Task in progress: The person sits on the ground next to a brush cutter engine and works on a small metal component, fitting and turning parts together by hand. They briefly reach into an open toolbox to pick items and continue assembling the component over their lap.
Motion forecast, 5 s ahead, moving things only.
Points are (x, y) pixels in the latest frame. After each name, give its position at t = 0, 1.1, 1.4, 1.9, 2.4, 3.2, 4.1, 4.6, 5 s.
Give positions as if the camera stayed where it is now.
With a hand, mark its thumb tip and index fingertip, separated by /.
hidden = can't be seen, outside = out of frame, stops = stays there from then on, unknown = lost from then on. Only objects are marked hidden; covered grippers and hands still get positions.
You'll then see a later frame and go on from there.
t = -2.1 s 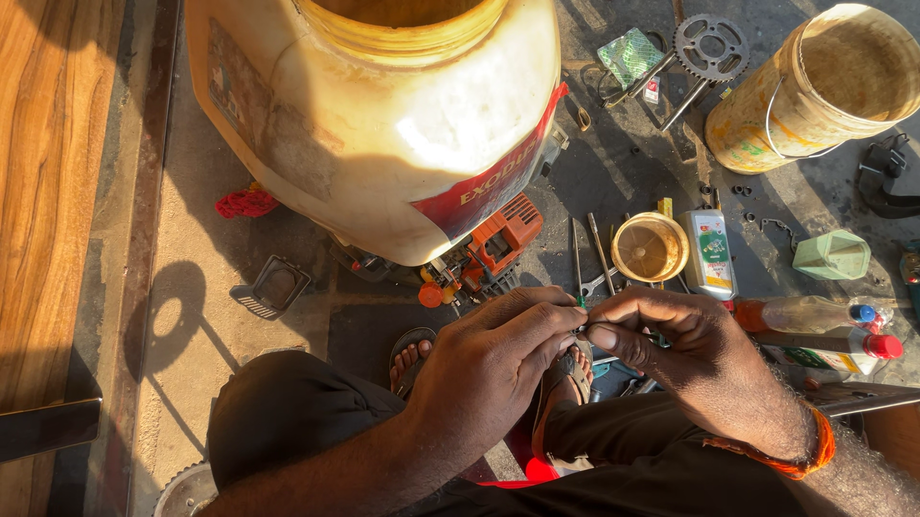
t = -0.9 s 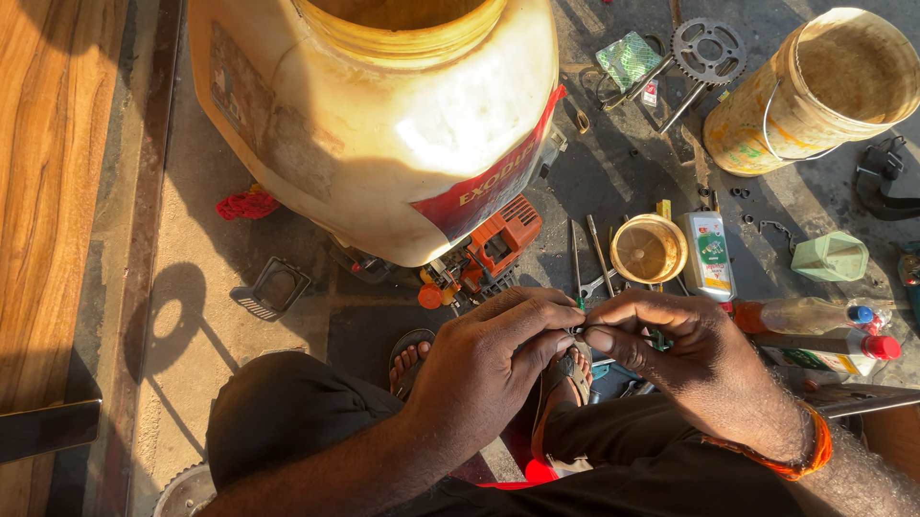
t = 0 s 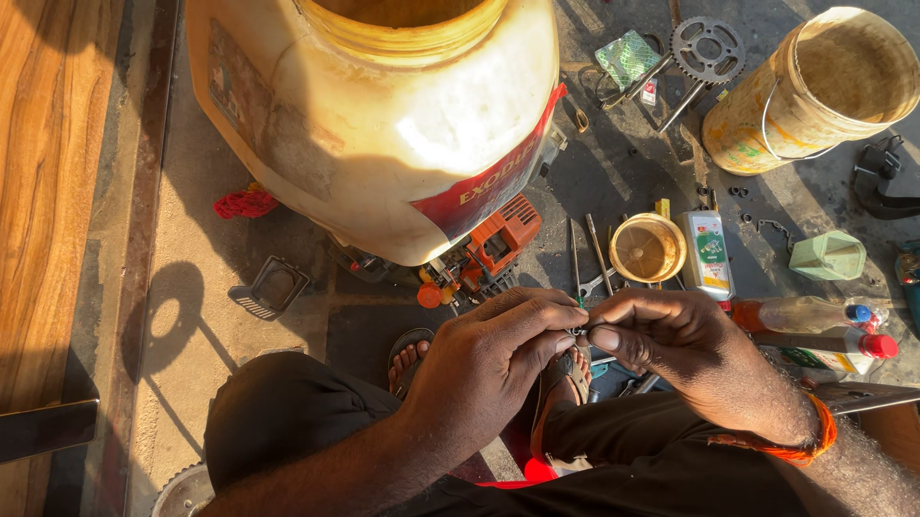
small dark cylindrical metal part: (575, 332) (580, 330) (575, 332) (560, 326) (559, 323) (559, 326) (558, 327) (556, 320) (555, 316)
thin metal needle pin: (585, 332) (591, 327) (587, 331) (580, 323) (578, 322) (576, 322) (574, 323) (576, 317) (578, 313)
left hand: (563, 337)/(576, 315) (567, 343)/(581, 316) (569, 343)/(574, 318) (573, 347)/(554, 316) stops
right hand: (607, 338)/(583, 337) (612, 339)/(591, 334) (611, 342)/(590, 334) (606, 339)/(589, 314) (601, 343)/(584, 320) (599, 337)/(579, 326) (593, 341)/(577, 321) (614, 309)/(604, 290) (598, 331)/(586, 312)

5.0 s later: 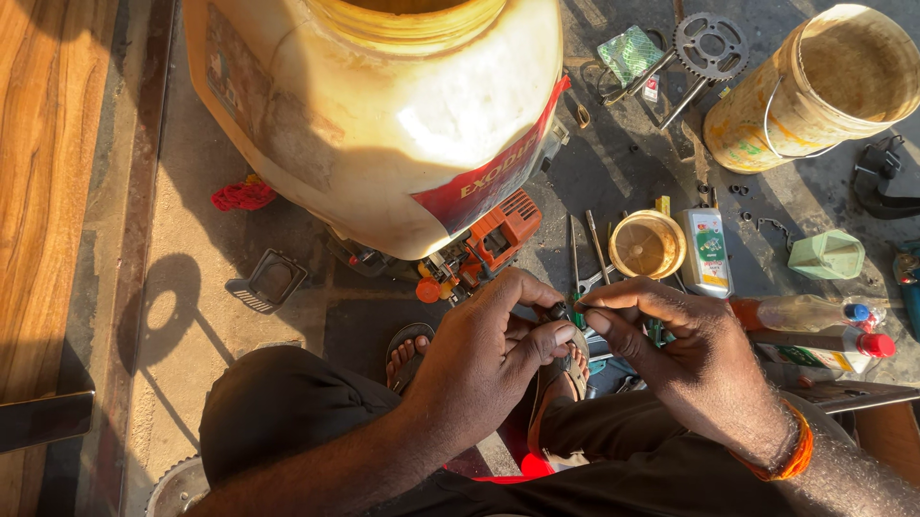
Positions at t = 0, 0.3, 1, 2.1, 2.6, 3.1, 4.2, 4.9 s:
left hand: (565, 330)/(555, 313) (568, 331)/(559, 315) (568, 325)/(563, 319) (558, 324)/(546, 305) (569, 332)/(551, 309) (568, 330)/(555, 310) (568, 339)/(556, 325) (553, 314)/(554, 306)
right hand: (599, 328)/(587, 308) (595, 336)/(586, 313) (606, 345)/(585, 298) (613, 334)/(592, 297) (605, 339)/(591, 302) (621, 344)/(595, 301) (599, 355)/(580, 310) (645, 314)/(653, 282)

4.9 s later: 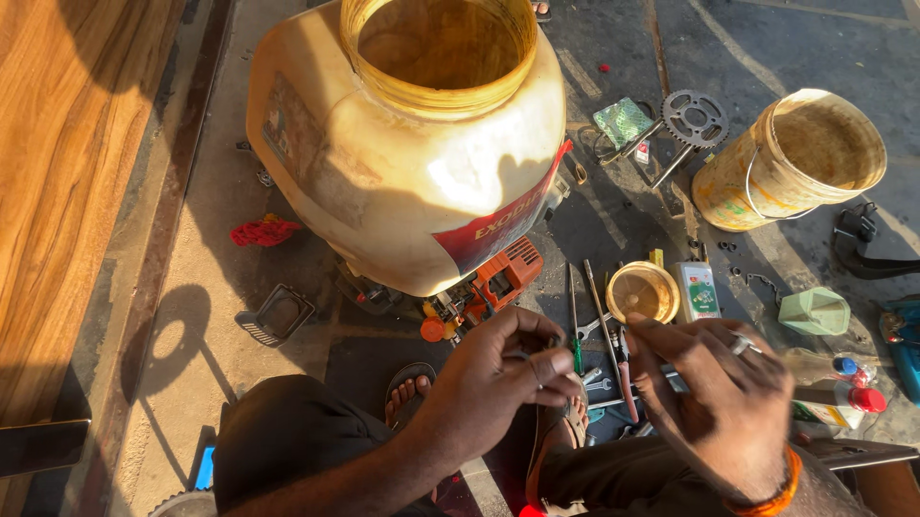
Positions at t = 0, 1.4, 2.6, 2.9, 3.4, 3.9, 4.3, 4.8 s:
small dark cylindrical metal part: (555, 343) (552, 350) (562, 359) (564, 365) (560, 362) (558, 361) (565, 348) (560, 358)
left hand: (555, 353)/(555, 346) (552, 364)/(555, 338) (557, 377)/(565, 341) (556, 386)/(563, 345) (547, 388)/(552, 352) (555, 374)/(560, 355) (561, 368)/(564, 337) (565, 370)/(562, 359)
right hand: (640, 354)/(646, 324) (593, 387)/(586, 351) (605, 392)/(581, 350) (612, 391)/(584, 353) (612, 390)/(584, 352) (611, 390)/(585, 351) (614, 386)/(595, 339) (621, 394)/(592, 356)

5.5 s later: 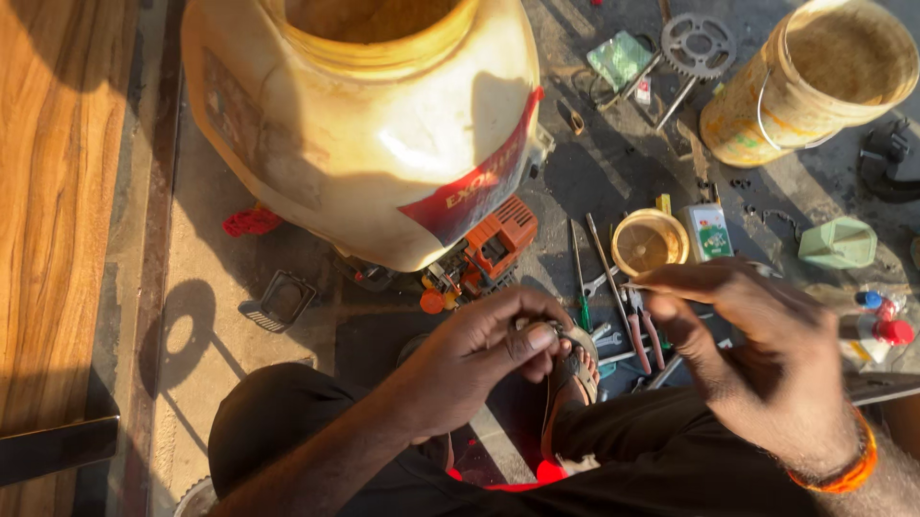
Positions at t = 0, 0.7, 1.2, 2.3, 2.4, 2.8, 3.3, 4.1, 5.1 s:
small dark cylindrical metal part: (552, 327) (546, 316) (543, 322) (541, 312) (538, 309) (537, 311) (542, 318) (546, 329) (546, 331)
thin metal needle pin: (631, 286) (572, 318) (563, 324) (590, 288) (588, 287) (573, 309) (569, 321) (562, 333) (559, 331)
left hand: (551, 333)/(568, 336) (548, 331)/(559, 312) (543, 337)/(553, 314) (540, 328)/(547, 303) (538, 326)/(546, 300) (539, 329)/(547, 300) (547, 334)/(553, 305) (536, 344)/(547, 321) (536, 344)/(545, 319)
right hand: (669, 310)/(661, 281) (610, 350)/(595, 313) (608, 362)/(577, 316) (618, 319)/(598, 275) (622, 323)/(597, 273) (619, 340)/(598, 300) (602, 351)/(589, 310) (618, 368)/(572, 313) (586, 359)/(568, 321)

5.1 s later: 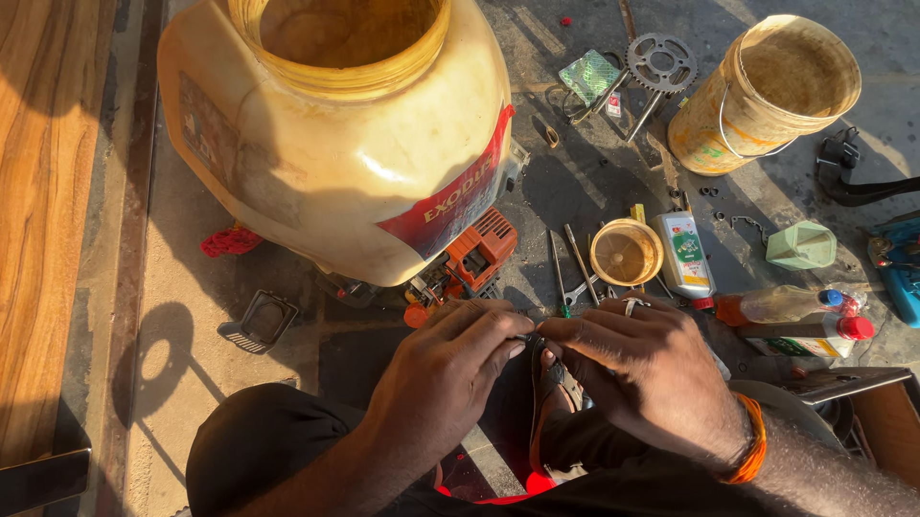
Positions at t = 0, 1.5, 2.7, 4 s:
small dark cylindrical metal part: (525, 337) (521, 335) (524, 344) (501, 321)
thin metal needle pin: (538, 337) (541, 335) (540, 343) (532, 309)
left hand: (516, 350)/(523, 326) (533, 348)/(524, 336) (516, 316)/(514, 353) (501, 332)/(512, 315)
right hand: (565, 363)/(545, 327) (571, 356)/(555, 327) (581, 369)/(551, 332) (557, 328)/(539, 306)

